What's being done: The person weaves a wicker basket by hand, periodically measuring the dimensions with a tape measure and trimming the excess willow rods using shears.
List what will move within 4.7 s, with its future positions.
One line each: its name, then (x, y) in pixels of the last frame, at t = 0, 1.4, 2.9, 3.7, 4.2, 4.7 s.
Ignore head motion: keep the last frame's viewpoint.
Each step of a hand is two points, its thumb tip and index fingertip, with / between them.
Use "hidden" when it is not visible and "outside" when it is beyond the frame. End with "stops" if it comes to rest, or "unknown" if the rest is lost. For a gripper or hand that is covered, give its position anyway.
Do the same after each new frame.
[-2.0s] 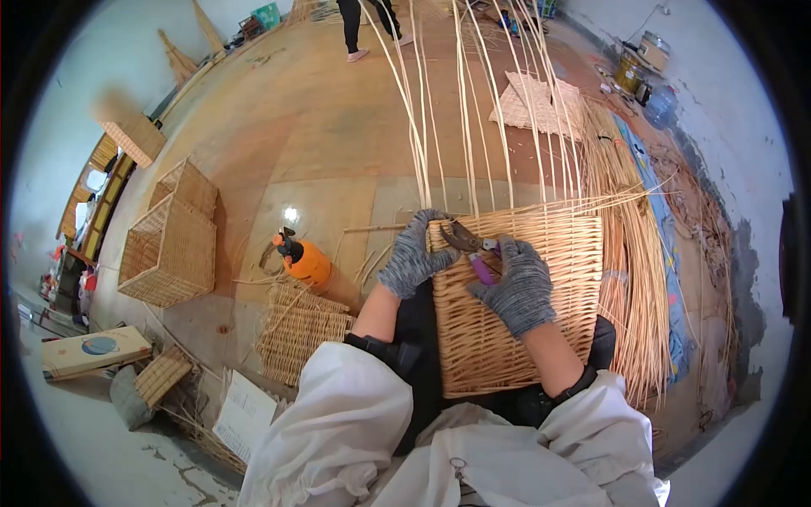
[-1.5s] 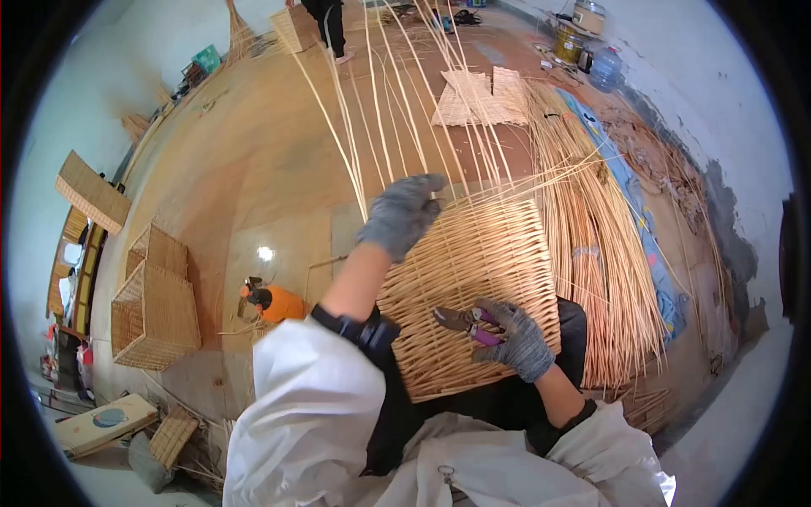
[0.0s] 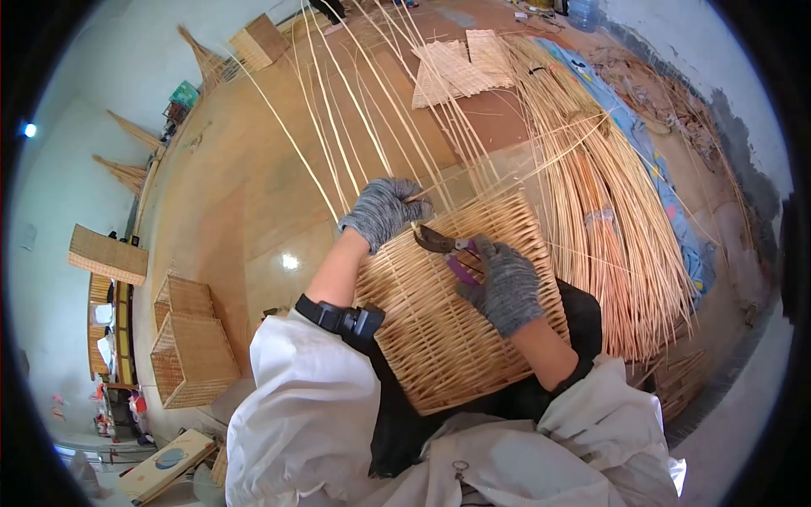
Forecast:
wicker basket with long upright rods: (454, 311) (454, 306) (459, 307) (457, 297) (444, 274) (459, 298)
purple-handled pruning shears: (451, 250) (463, 243) (492, 244) (576, 278) (584, 277) (587, 299)
long willow rod offcuts: (513, 150) (515, 116) (437, 98) hidden hidden hidden
left hand: (431, 213)/(424, 197) (430, 186)/(422, 194) (434, 169)/(428, 173) (328, 409)/(314, 400) (521, 224)/(497, 204) (328, 326)/(308, 310)
right hand: (462, 285)/(481, 248) (480, 270)/(487, 237) (507, 276)/(519, 238) (561, 304)/(566, 283) (560, 301)/(568, 287) (560, 328)/(568, 301)

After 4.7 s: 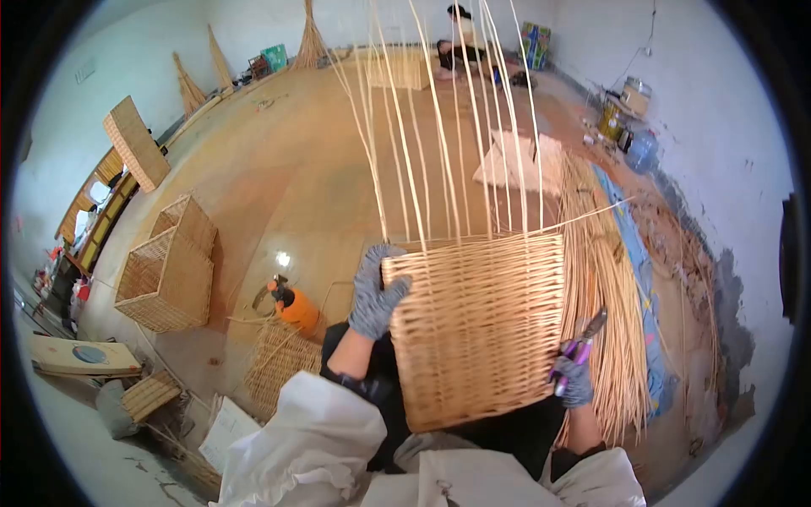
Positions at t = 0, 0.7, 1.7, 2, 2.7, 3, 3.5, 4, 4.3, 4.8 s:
wicker basket with long upright rods: (476, 327) (476, 343) (454, 342) (458, 343) (452, 335) (449, 335) (447, 341) (443, 328) (458, 331) (458, 336)
purple-handled pruning shears: (580, 347) (555, 336) (526, 276) (513, 292) (547, 305) (567, 331) (562, 385) (569, 360) (574, 362) (529, 296)
thin willow rod offcuts: (585, 215) (575, 238) (541, 189) (521, 251) hidden hidden hidden hidden hidden hidden
left hand: (414, 281)/(402, 263) (537, 250)/(530, 250) (523, 223)/(519, 228) (494, 250)/(493, 232) (232, 322)/(229, 317) (363, 344)/(356, 327) (542, 293)/(522, 273) (350, 259)/(366, 274) (410, 232)/(401, 225) (498, 241)/(487, 236)
right hand: (555, 363)/(565, 347) (533, 358)/(547, 342) (505, 305)/(526, 288) (494, 321)/(516, 304) (528, 328)/(542, 320) (542, 349)/(547, 350) (536, 397)/(544, 390) (538, 382)/(544, 369) (539, 377)/(554, 366) (512, 334)/(540, 304)

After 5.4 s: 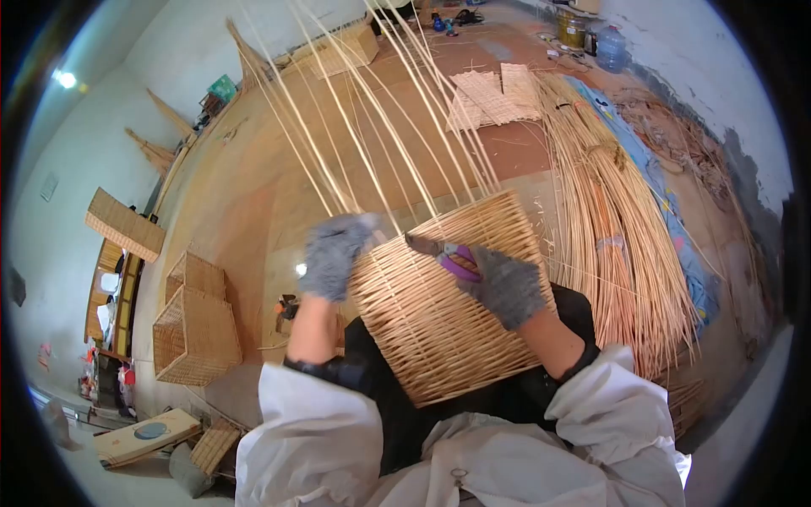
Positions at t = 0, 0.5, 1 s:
wicker basket with long upright rods: (450, 304) (469, 296) (456, 301)
purple-handled pruning shears: (446, 253) (609, 319) (628, 348)
left hand: (366, 217)/(363, 236) (482, 227)/(462, 189) (372, 276)/(351, 273)
right hand: (469, 282)/(476, 254) (600, 326)/(613, 324) (527, 255)/(529, 244)

